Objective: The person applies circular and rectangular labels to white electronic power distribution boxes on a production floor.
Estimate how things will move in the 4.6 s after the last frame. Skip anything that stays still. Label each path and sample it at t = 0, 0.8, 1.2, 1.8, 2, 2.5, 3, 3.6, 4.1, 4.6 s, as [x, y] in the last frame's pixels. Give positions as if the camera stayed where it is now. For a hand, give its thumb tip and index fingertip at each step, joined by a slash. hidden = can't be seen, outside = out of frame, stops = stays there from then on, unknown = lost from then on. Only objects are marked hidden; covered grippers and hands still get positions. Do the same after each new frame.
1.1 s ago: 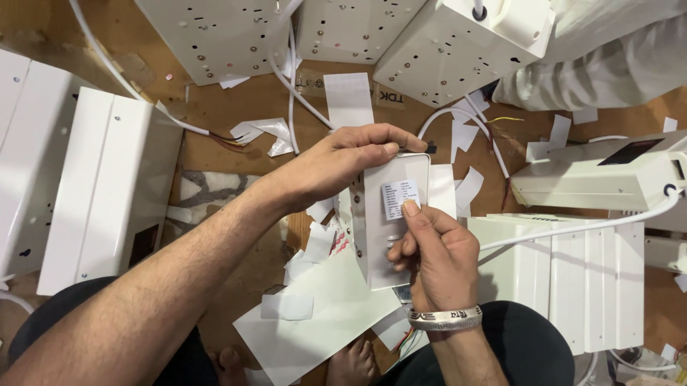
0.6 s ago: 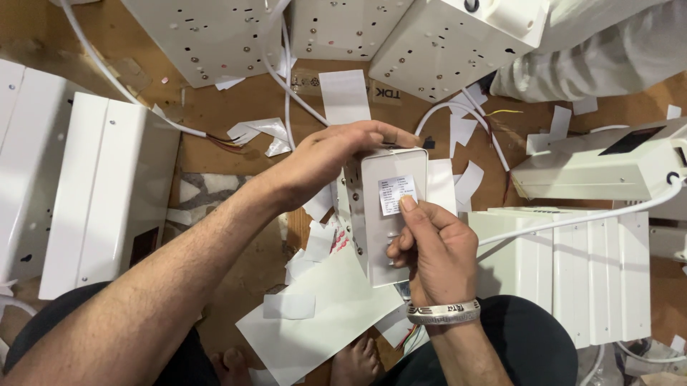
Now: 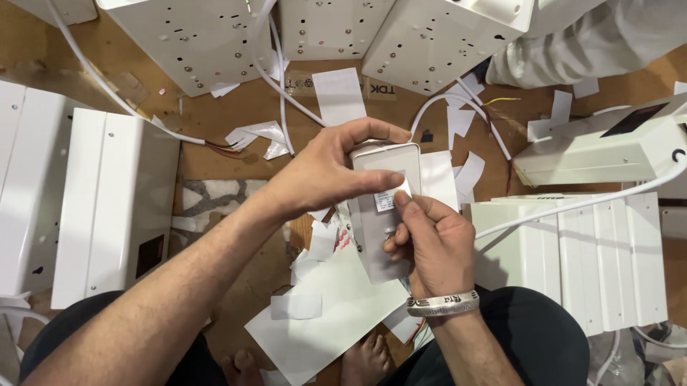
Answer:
white power distribution box with cable: [384, 211] [380, 207] [390, 207] [380, 207] [377, 208] [362, 200] [294, 186] [317, 258] [240, 211] [178, 201]
small rectangular printed label: [391, 193] [381, 185] [390, 179] [379, 183] [376, 184] [358, 175] [261, 148] hidden hidden hidden
left hand: [396, 175]/[405, 143] [385, 179]/[394, 134] [394, 197]/[400, 128] [389, 164]/[388, 130] [387, 167]/[383, 132] [351, 140]/[334, 122] [290, 168]/[242, 120] [303, 302]/[301, 234] [326, 299]/[315, 266] [300, 250]/[293, 240]
right hand: [404, 199]/[397, 208] [405, 203]/[421, 175] [393, 185]/[410, 165] [392, 195]/[407, 165] [398, 193]/[404, 164] [381, 185]/[389, 167] [322, 218]/[335, 177] [372, 255]/[333, 205] [252, 235]/[205, 199] [205, 208]/[143, 208]

